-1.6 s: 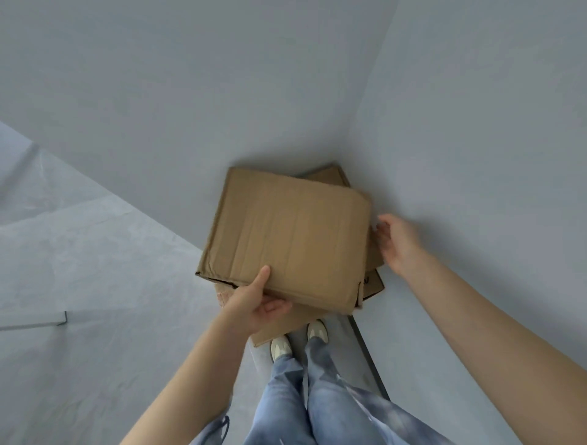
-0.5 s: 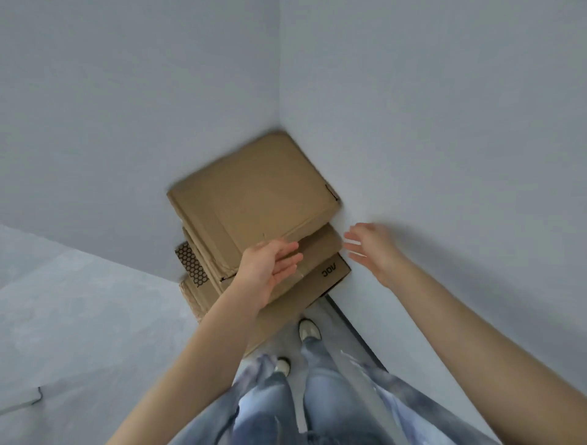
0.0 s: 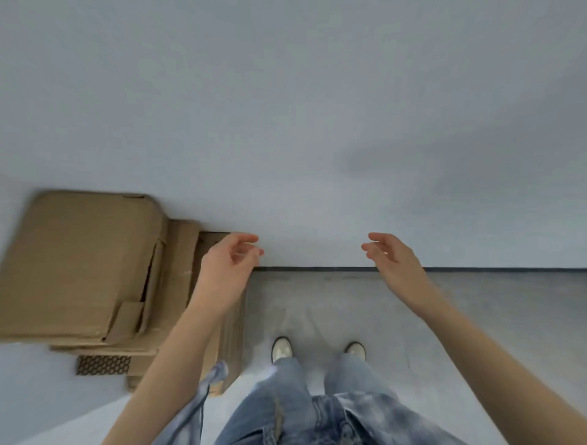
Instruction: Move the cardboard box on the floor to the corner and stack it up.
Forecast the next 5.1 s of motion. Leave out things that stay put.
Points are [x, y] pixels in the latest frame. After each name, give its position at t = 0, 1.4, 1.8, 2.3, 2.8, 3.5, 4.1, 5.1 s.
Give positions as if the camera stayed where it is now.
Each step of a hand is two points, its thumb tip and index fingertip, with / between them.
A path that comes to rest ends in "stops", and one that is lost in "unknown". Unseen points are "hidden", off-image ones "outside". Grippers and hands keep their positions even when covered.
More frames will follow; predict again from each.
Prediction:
left hand: [255, 251]/[259, 240] outside outside outside outside outside outside outside
right hand: [369, 242]/[366, 234] outside outside outside outside outside outside outside

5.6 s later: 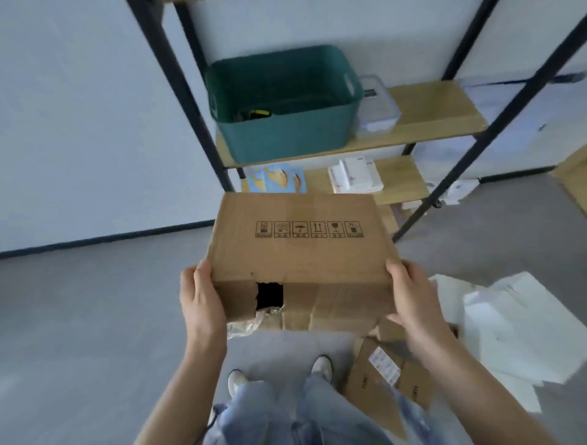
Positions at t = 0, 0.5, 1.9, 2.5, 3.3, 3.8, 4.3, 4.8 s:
cardboard box with torn hole: [301, 259] [4, 338] outside outside outside outside outside outside
left hand: [202, 264]/[215, 272] outside outside outside outside outside outside outside
right hand: [392, 257]/[390, 259] [84, 280]/[95, 287] outside outside outside outside outside outside

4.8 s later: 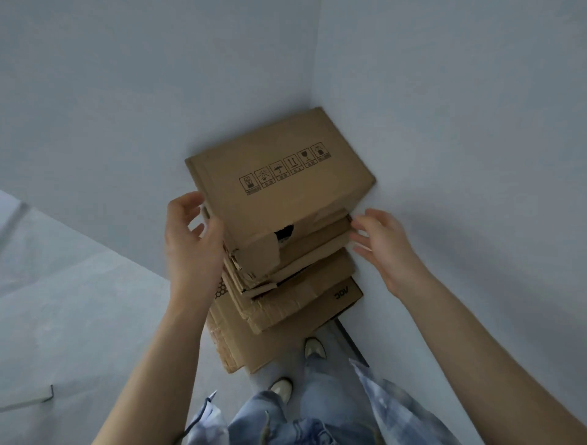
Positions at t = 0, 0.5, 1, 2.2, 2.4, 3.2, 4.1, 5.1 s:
left hand: [212, 215]/[201, 192] [322, 328]/[335, 310] outside unknown
right hand: [354, 213]/[362, 208] [442, 402]/[456, 374] outside unknown

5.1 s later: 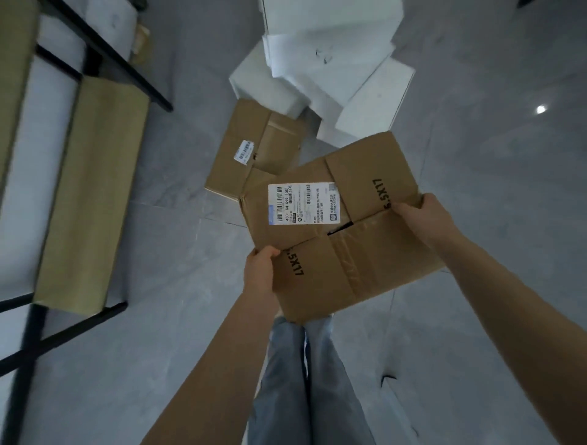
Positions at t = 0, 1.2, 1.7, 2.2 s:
cardboard box with large shipping label: [341, 226] outside outside outside

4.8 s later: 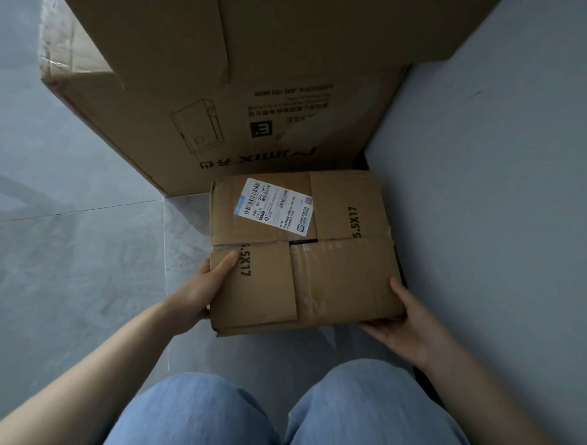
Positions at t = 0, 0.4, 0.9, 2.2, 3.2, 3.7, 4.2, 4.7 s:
cardboard box with large shipping label: [305, 250] [322, 210] [321, 207] [316, 208] stops
left hand: [240, 249]/[231, 257] [264, 211]/[252, 227] [262, 210]/[247, 228] unknown
right hand: [385, 279]/[376, 289] [396, 232]/[385, 245] [396, 233]/[382, 247] unknown

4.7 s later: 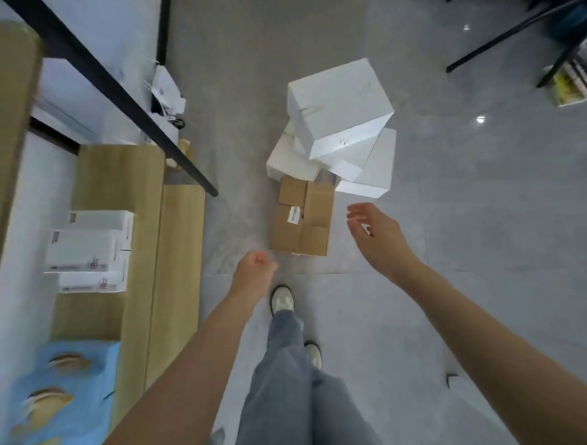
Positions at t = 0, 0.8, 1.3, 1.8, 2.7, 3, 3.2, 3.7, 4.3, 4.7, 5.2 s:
cardboard box with Chinese text and small barcode: [303, 217] [304, 221] [300, 230] [282, 187] [264, 137] [225, 307] outside outside hidden hidden hidden
left hand: [272, 264]/[273, 258] [273, 235]/[285, 243] [256, 232]/[261, 248] [222, 197]/[215, 210] [94, 277]/[108, 282] outside unknown
right hand: [351, 219]/[346, 211] [302, 184]/[311, 184] [315, 176]/[323, 199] [356, 134]/[348, 156] [490, 13]/[453, 41] [426, 129]/[377, 169] outside unknown

